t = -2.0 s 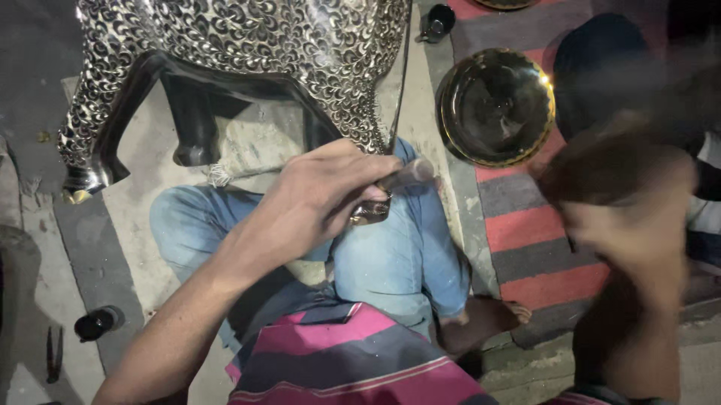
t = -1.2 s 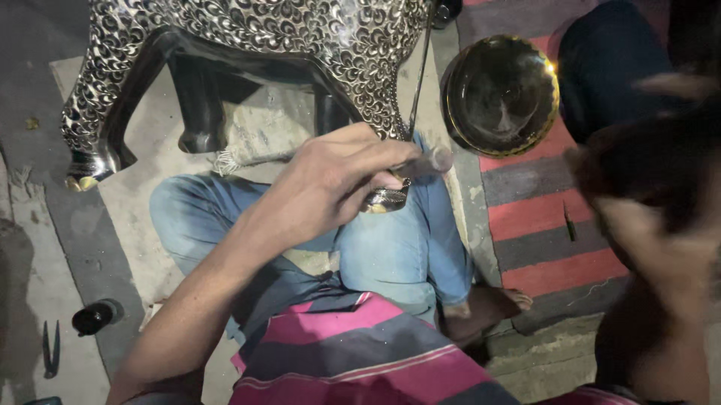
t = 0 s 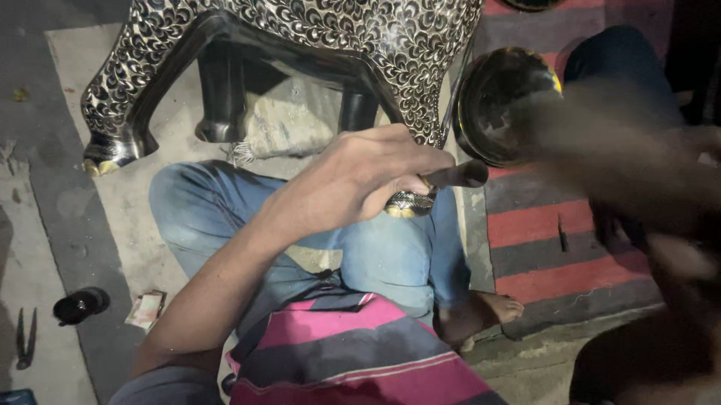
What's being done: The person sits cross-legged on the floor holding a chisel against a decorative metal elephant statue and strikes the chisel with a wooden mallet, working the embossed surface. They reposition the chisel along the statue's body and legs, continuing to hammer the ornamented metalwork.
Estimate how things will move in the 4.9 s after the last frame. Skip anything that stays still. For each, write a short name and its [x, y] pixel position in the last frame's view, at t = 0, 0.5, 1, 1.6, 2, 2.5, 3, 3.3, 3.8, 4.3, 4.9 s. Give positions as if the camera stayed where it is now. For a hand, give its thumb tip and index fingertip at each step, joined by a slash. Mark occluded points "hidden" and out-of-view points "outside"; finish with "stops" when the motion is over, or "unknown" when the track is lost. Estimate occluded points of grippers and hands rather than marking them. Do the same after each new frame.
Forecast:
metal chisel: [448, 177] [430, 179] [422, 183] [326, 137] [444, 161] [452, 165] [452, 169] [452, 172] [440, 177] [425, 170] [429, 172]
wooden mallet stick: [620, 158] [715, 192] [674, 189] [564, 173] [557, 166] [620, 193] [539, 185] [595, 172] [609, 191] [626, 183] [548, 190]
left hand: [415, 189]/[448, 159] [404, 192]/[430, 168] [404, 193]/[417, 169] [357, 169]/[353, 137] [396, 192]/[446, 141] [383, 197]/[452, 149] [380, 195]/[450, 151] [380, 191]/[447, 153] [376, 202]/[433, 160] [385, 197]/[422, 154] [408, 196]/[429, 157]
right hand: [634, 213]/[623, 161] [638, 217]/[638, 156] [628, 215]/[634, 153] [523, 216]/[559, 184] [502, 216]/[526, 192] [565, 235]/[632, 198] [553, 230]/[593, 187] [554, 225]/[603, 183] [554, 230]/[615, 187] [552, 241]/[615, 196] [578, 248]/[645, 206]

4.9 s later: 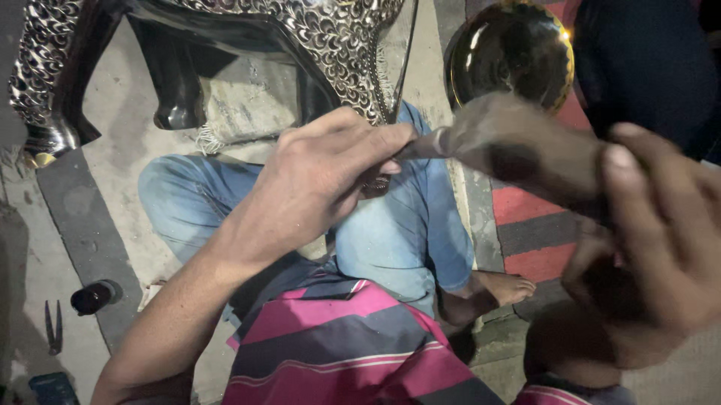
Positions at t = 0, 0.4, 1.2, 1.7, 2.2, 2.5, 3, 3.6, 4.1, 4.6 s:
ornate metal elephant statue: [237, 7] [237, 7] [237, 7] outside outside outside outside stops
metal chisel: [415, 147] [403, 158] [368, 148] [178, 116] [60, 15] [74, 16] [403, 66] [438, 107] [448, 116] [460, 116]
wooden mallet stick: [546, 158] [586, 162] [590, 139] [462, 44] outside outside [542, 107] [631, 103] [598, 110] [628, 115]
left hand: [396, 174]/[412, 131] [380, 182]/[394, 141] [376, 178]/[385, 151] [220, 116]/[220, 93] [81, 23]/[117, 56] [75, 33]/[111, 48] [397, 107]/[392, 82] [406, 143]/[439, 93] [400, 149]/[447, 97] [424, 144]/[456, 99]
right hand: [584, 220]/[656, 168] [604, 227]/[672, 182] [599, 206]/[660, 147] [410, 93]/[445, 60] [474, 17]/outside [461, 7]/outside [483, 116]/[503, 100] [576, 162]/[632, 139] [641, 175]/[707, 132] [662, 192]/outside

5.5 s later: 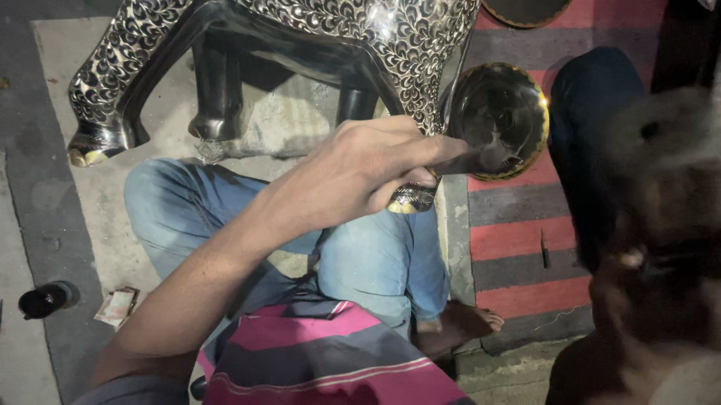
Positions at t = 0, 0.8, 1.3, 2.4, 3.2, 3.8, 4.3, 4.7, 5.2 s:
metal chisel: [462, 163] [412, 156] outside [283, 42] [401, 19] [329, 63] [339, 54] [336, 54] [332, 55]
wooden mallet stick: [670, 169] [556, 179] [559, 94] [520, 161] [626, 36] [457, 21] outside [407, 11] outside
left hand: [428, 182]/[465, 146] [398, 172]/[421, 140] [43, 207]/[47, 192] [313, 83]/[294, 27] [387, 50]/outside [343, 68]/[358, 33] [338, 80]/[350, 33] [336, 80]/[343, 48] [338, 59]/[345, 26]
right hand: [643, 243]/[684, 209] [603, 226]/[625, 185] [505, 156]/[533, 118] [474, 173]/[496, 152] [571, 124]/[653, 55] [564, 81]/outside [538, 57]/outside [553, 70]/outside [583, 55]/outside

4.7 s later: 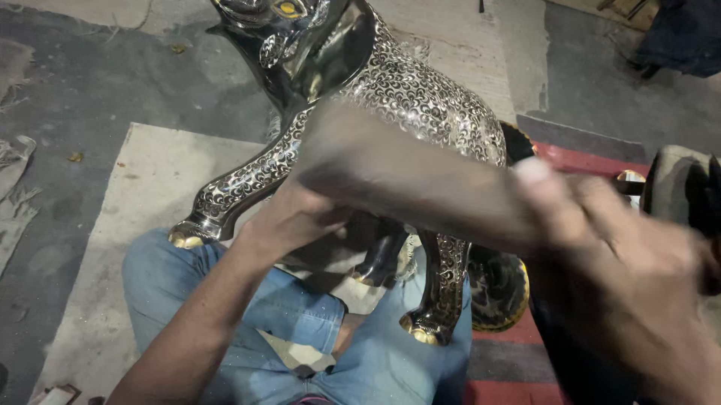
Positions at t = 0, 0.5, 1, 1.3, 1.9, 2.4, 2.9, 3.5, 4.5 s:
metal chisel: [359, 194] [355, 193] [356, 187] [357, 183] [359, 175] hidden hidden hidden hidden
wooden mallet stick: [428, 180] [428, 138] [387, 179] [391, 205] [424, 148] [347, 157] [384, 183] [360, 184] [360, 202]
left hand: [352, 212]/[364, 191] [359, 198]/[371, 177] [345, 210]/[348, 181] [354, 214]/[361, 179] [355, 190]/[370, 170] [345, 202]/[340, 171] [338, 222]/[334, 187] [337, 220]/[328, 174] [342, 216]/[333, 173]
right hand: [536, 243]/[512, 162] [556, 236]/[537, 149] [519, 222]/[484, 137] [510, 220]/[443, 157] [535, 233]/[536, 129] [498, 225]/[480, 102] [517, 241]/[507, 171] [513, 244]/[508, 153] [484, 213]/[466, 121]

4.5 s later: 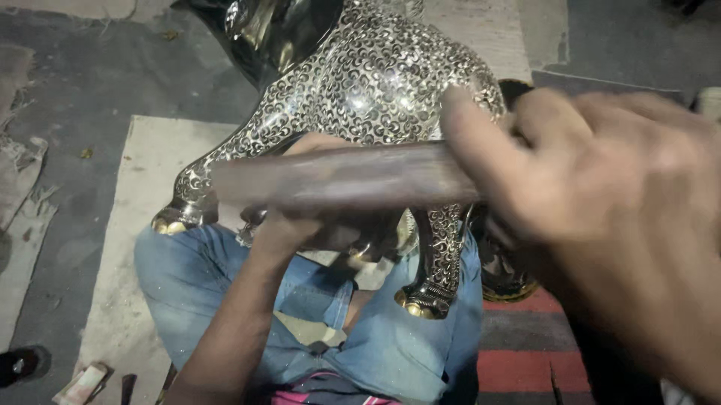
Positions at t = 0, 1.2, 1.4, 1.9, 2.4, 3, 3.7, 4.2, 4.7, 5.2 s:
wooden mallet stick: [355, 178] [297, 181] [334, 179] [281, 220] [288, 196] [328, 190] [254, 235] [315, 182] [242, 226] [269, 223]
left hand: [350, 194]/[337, 151] [337, 194]/[324, 161] [339, 199]/[326, 165] [343, 198]/[329, 163] [340, 204]/[323, 169] [342, 200]/[324, 164] [338, 206]/[315, 173] [338, 206]/[325, 176] [337, 211]/[323, 187] [338, 209]/[325, 191]
right hand: [488, 180]/[460, 80] [472, 215]/[440, 65] [455, 179]/[426, 59] [474, 184]/[426, 89] [461, 201]/[409, 65] [478, 206]/[418, 89] [488, 230]/[461, 113] [475, 172]/[421, 78] [452, 176]/[396, 92] [417, 159]/[355, 85]

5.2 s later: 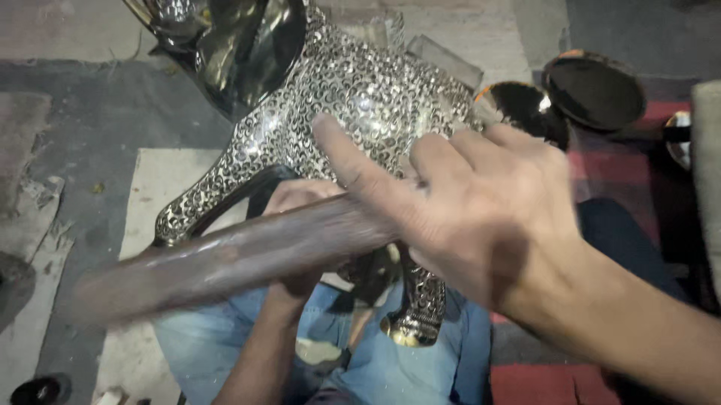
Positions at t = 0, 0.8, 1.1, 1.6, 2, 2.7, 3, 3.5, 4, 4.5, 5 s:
ornate metal elephant statue: [349, 107] [349, 107] [349, 107] [349, 131] [333, 118] [299, 322] [300, 342] [314, 332] [323, 355] stops
metal chisel: hidden hidden [173, 257] [253, 141] [236, 102] [191, 330] [234, 330] [142, 387] [318, 326] [318, 350] [316, 360]
wooden mallet stick: [254, 253] [231, 261] [434, 154] [505, 167] [458, 158] [484, 284] [460, 304] [462, 322] [485, 271] [411, 250] [312, 315]
left hand: [342, 225]/[327, 208] [339, 216]/[328, 211] [235, 223]/[224, 219] [242, 161]/[236, 169] [230, 132]/[226, 132] [190, 358]/[186, 342] [223, 365]/[223, 340] [172, 355]/[183, 330] [328, 352]/[323, 332] [337, 367]/[320, 347] [334, 377]/[323, 369]
right hand: [402, 178]/[328, 112] [423, 207]/[359, 111] [519, 207]/[521, 141] [459, 216]/[474, 206] [426, 195]/[428, 195] [433, 344]/[435, 290] [431, 344]/[427, 311] [430, 372]/[432, 338] [469, 324]/[487, 308] [448, 283]/[460, 263] [414, 315]/[386, 258]

